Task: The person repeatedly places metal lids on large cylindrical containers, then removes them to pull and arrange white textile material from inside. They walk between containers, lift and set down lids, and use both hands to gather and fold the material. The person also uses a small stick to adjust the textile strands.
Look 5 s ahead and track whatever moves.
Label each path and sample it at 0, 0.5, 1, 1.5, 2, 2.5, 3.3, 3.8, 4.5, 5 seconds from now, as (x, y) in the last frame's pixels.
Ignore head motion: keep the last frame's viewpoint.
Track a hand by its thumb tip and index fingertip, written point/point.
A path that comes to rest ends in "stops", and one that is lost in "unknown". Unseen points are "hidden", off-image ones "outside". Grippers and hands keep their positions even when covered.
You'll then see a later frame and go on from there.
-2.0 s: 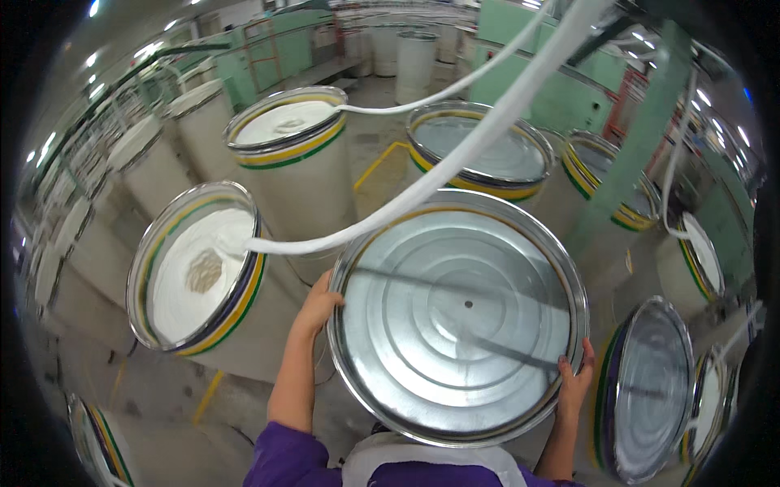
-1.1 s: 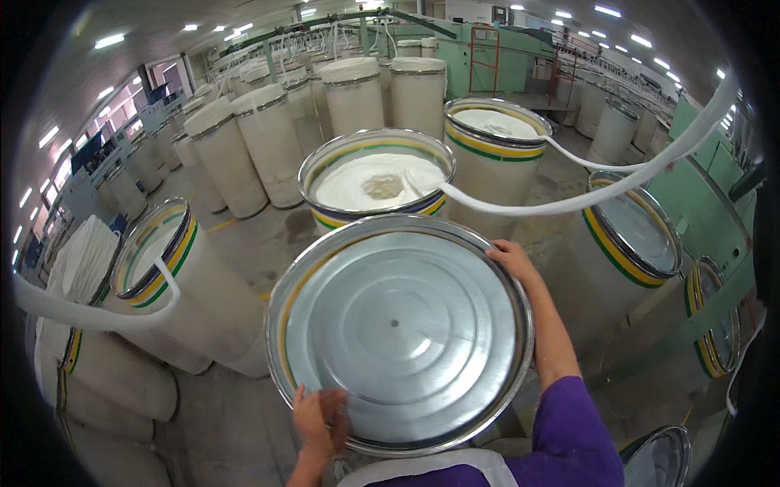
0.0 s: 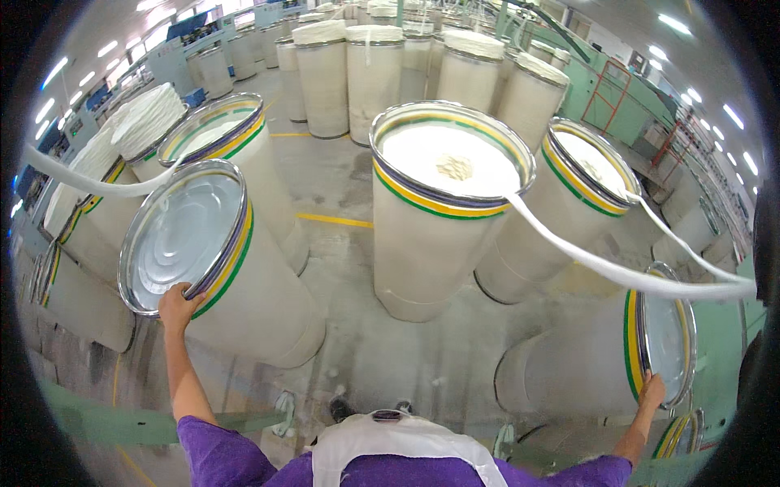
empty sliver can with metal plate and purple, yellow and green bands: (219, 262) (206, 262) (188, 263) (189, 266) (194, 272) (183, 274) (128, 261) (128, 261) (86, 240) (74, 250)
empty sliver can with metal plate and striped rim: (603, 353) (567, 342) (526, 377) (425, 333) (390, 343) (271, 310) (170, 271) (177, 237) (122, 252) (111, 253)
left hand: (203, 296)/(188, 288) (207, 296)/(191, 288) (209, 296)/(193, 284) (207, 293)/(193, 283) (184, 302)/(178, 307) (133, 307)/(139, 312) (182, 291)/(176, 281) (197, 279)/(192, 277) (163, 258)/(154, 265) (143, 268)/(140, 270)
right hand: (649, 372)/(651, 384) (600, 283)/(608, 286) (553, 313)/(569, 305) (505, 399)/(524, 390) (460, 475)/(462, 462) (377, 437)/(359, 423) (262, 343)/(249, 338) (276, 246)/(266, 242) (188, 216)/(182, 215) (174, 213)/(170, 212)

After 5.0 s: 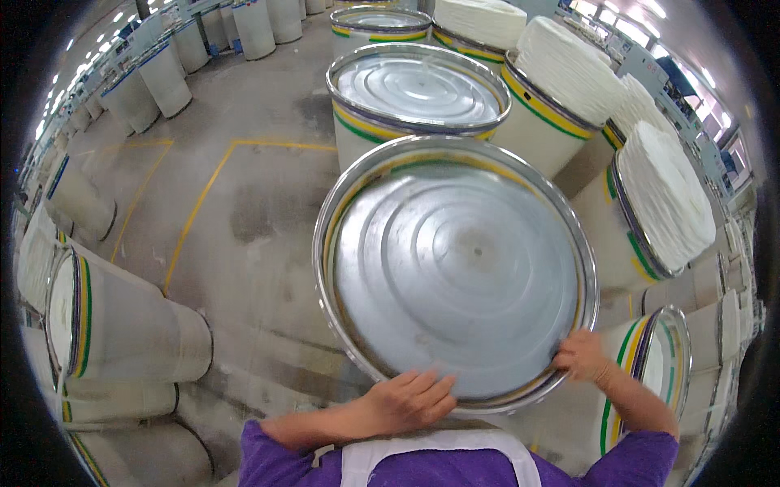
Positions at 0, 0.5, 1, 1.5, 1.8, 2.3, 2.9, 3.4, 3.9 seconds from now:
empty sliver can with metal plate and purple, yellow and green bands: (414, 97) (395, 33) (382, 8) outside outside hidden hidden hidden hidden
empty sliver can with metal plate and striped rim: (456, 273) (423, 159) (413, 87) (410, 53) (400, 39) hidden hidden hidden hidden
left hand: (437, 402)/(431, 399) (379, 248)/(370, 238) (390, 134)/(385, 119) (403, 86)/(403, 77) (374, 60)/(375, 52) (363, 114)/(363, 111) (465, 210)/(465, 210) (446, 306)/(447, 303) outside
right hand: (559, 371)/(561, 365) (502, 266)/(511, 256) (476, 149)/(482, 135) (446, 90)/(452, 80) (410, 61)/(416, 54) (434, 196)/(438, 198) (301, 289)/(300, 291) (316, 369)/(314, 371) outside

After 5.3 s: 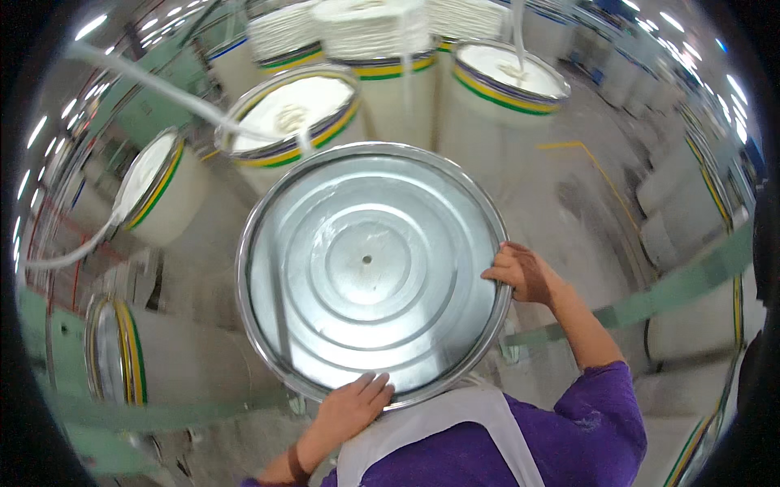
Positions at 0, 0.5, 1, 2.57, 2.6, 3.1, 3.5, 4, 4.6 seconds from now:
empty sliver can with metal plate and purple, green and yellow bands: (372, 274) (418, 248) (487, 216) (527, 212) stops
empty sliver can with metal plate and yellow and green bands: (165, 353) (165, 353) (165, 353) (169, 352) (168, 350) (176, 314) (186, 285) (203, 279) (228, 321)
left hand: (382, 405)/(392, 390) (314, 315)/(335, 298) (390, 201)/(411, 190) (142, 355)/(137, 358) (143, 356)/(138, 360) (154, 326)/(150, 341) (180, 268)/(176, 277) (205, 340)/(200, 350) (200, 416)/(206, 424)
right hand: (505, 289)/(488, 279) (480, 348)/(476, 334) (498, 298)/(506, 285) (392, 387)/(396, 377) (388, 384)/(392, 375) (392, 379)/(395, 369) (414, 401)/(419, 392) (412, 390)/(417, 383) (243, 346)/(242, 328)

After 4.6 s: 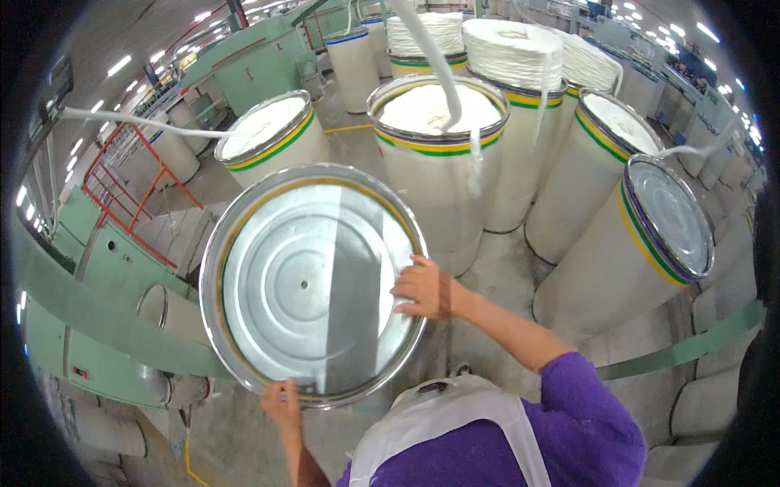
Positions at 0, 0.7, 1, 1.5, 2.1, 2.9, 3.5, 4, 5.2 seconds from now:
empty sliver can with metal plate and purple, green and yellow bands: (628, 253) (628, 253) (628, 253) (628, 253) (628, 253) (628, 253) (628, 253) (628, 253) (703, 201)
empty sliver can with metal plate and yellow and green bands: (313, 286) (343, 275) (331, 256) (296, 238) (309, 255) (341, 280) (579, 247) (666, 236) (673, 194)
left hand: (291, 380)/(292, 390) (249, 352)/(247, 366) (272, 331)/(270, 334) (356, 286)/(348, 290) (240, 308)/(248, 317) (240, 333)/(246, 340) (395, 235)/(393, 234) (462, 294)/(490, 284) (637, 220)/(637, 211)
right hand: (401, 309)/(403, 291) (352, 387)/(361, 375) (378, 320)/(372, 305) (404, 248)/(402, 229) (326, 294)/(307, 282) (317, 418)/(318, 412) (463, 352)/(467, 347) (566, 354)/(568, 346) (639, 220)/(643, 221)

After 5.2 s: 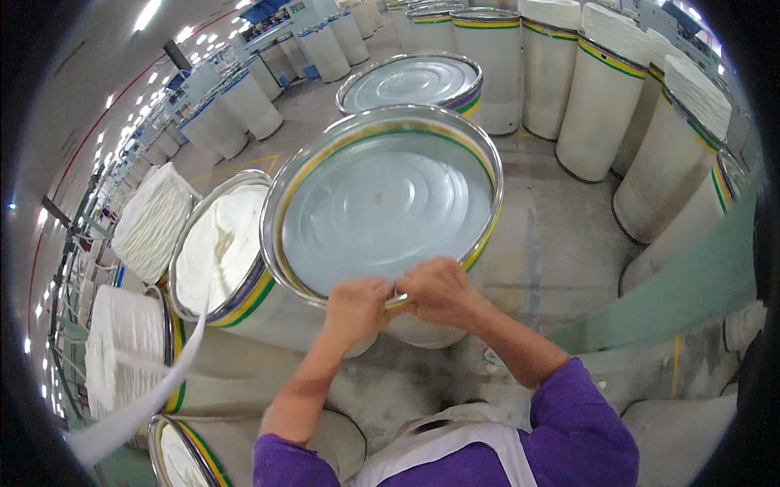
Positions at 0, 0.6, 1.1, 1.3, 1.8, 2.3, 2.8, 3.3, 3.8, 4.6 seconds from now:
empty sliver can with metal plate and purple, green and yellow bands: (412, 88) (389, 59) (392, 39) (392, 32) (389, 32) hidden hidden hidden hidden hidden
empty sliver can with metal plate and yellow and green bands: (385, 217) (369, 129) (373, 90) (372, 79) (373, 73) hidden hidden hidden hidden hidden
striped can holding white sliver: (250, 265) (250, 265) (250, 265) (250, 265) (250, 265) (250, 265) (214, 263) (213, 290) (221, 300) (229, 294)
coil of white cotton sliver: (223, 250) (223, 250) (223, 250) (223, 250) (223, 250) (223, 250) (223, 250) (203, 276) (229, 317) (221, 296)
left hand: (404, 306)/(384, 298) (362, 179)/(353, 171) (365, 125)/(359, 119) (361, 110)/(356, 105) (345, 147)/(345, 142) (313, 232)/(308, 238) (237, 247)/(230, 247) (238, 258)/(241, 258) (241, 277)/(246, 275) (234, 260)/(239, 272)
right hand: (404, 302)/(408, 291) (364, 172)/(364, 168) (367, 119)/(368, 113) (362, 105)/(363, 102) (360, 84)/(362, 82) (358, 86)/(357, 83) (257, 219)/(251, 224) (217, 250)/(216, 249) (231, 261)/(230, 269) (220, 257)/(219, 262)

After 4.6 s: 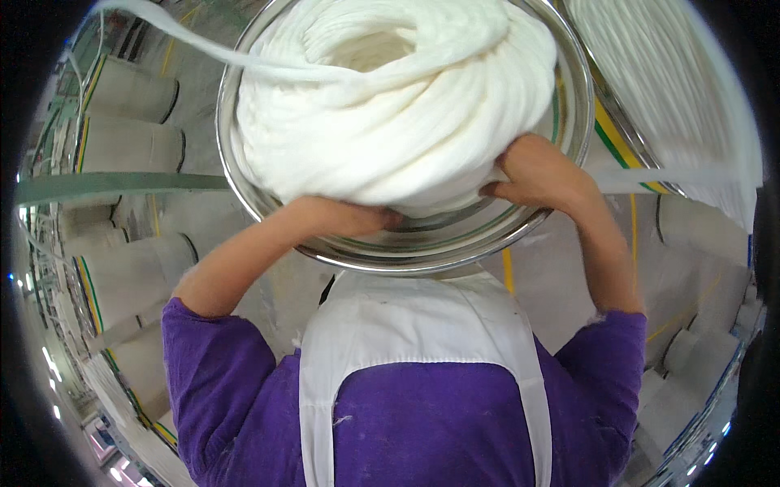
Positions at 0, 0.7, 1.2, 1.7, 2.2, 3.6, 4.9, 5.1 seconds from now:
striped can holding white sliver: (405, 128) (405, 128) (405, 128) (405, 128) (377, 100) (167, 197) (174, 4) (174, 4)
coil of white cotton sliver: (396, 103) (306, 108) (300, 99) (296, 94) (208, 92) (159, 188) (147, 10) (147, 10)
left hand: (402, 211)/(399, 188) (356, 227)/(360, 199) (268, 190)/(256, 184) (285, 292)/(286, 278) (241, 159)/(233, 124) (199, 281)/(184, 295) outside outside
right hand: (484, 192)/(493, 174) (409, 188)/(401, 163) (387, 184)/(392, 141) (392, 207)/(389, 165) (386, 228)/(389, 191) (258, 105)/(236, 95) outside outside

